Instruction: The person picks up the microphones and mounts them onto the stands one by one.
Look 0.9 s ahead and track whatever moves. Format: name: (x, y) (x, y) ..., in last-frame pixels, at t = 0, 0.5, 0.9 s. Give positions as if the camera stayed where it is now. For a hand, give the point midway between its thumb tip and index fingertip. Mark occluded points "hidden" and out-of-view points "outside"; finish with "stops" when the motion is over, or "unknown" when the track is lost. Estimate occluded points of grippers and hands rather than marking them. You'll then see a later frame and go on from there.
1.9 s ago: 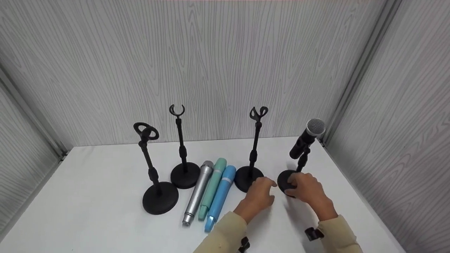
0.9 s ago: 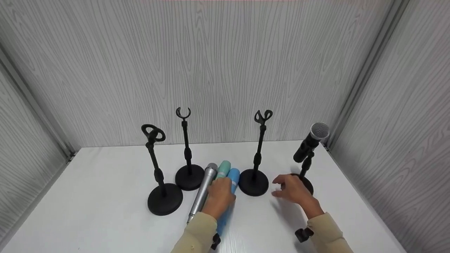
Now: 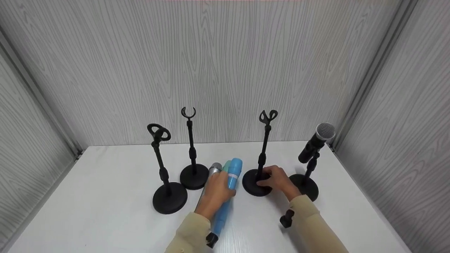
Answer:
black microphone stand with looped clip: (262, 159) (260, 165) (260, 174)
right hand: (254, 176) (251, 183) (251, 191)

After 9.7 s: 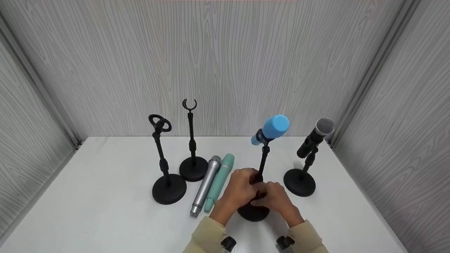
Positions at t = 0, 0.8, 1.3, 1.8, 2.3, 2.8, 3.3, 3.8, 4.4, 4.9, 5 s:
black microphone stand with looped clip: (259, 179) (259, 180) (259, 179) (258, 180) (258, 179) (257, 189) stops

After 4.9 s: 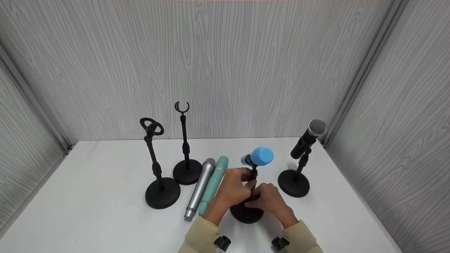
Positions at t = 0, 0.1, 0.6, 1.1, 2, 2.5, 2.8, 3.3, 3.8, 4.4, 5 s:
blue microphone: (257, 157) (257, 157) (257, 157) (257, 157) (257, 157) (257, 157) (257, 157) (257, 157) (257, 158) (257, 158) (257, 145)
black microphone stand with looped clip: (252, 191) (251, 191) (251, 191) (251, 191) (251, 192) (251, 191) (251, 191) (250, 191) (250, 191) (251, 191) (251, 177)
left hand: (252, 176) (252, 175) (252, 175) (252, 176) (251, 178) (251, 178) (251, 177) (241, 185) (236, 200) (237, 199) (236, 186)
right hand: (246, 199) (246, 198) (246, 199) (244, 196) (247, 200) (246, 199) (246, 199) (249, 200) (251, 202) (250, 202) (252, 190)

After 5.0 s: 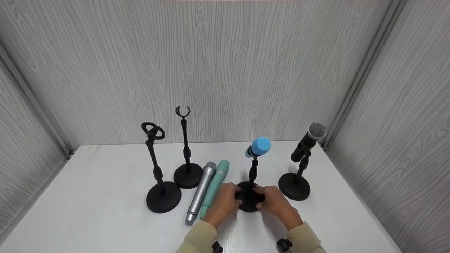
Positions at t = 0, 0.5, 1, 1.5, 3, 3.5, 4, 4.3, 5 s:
blue microphone: (257, 148) (266, 140) (270, 135) stops
black microphone stand with looped clip: (252, 181) (259, 171) (264, 165) stops
mint green microphone: (214, 189) (214, 189) (214, 189) (214, 189) (214, 189) (216, 189) (223, 191) (225, 191) (230, 189)
left hand: (237, 190) (243, 180) (248, 176) (249, 179) (182, 195) (166, 197) (152, 193) stops
right hand: (253, 194) (259, 185) (262, 181) (260, 180) (220, 175) (217, 178) (222, 178) (223, 179) (226, 175)

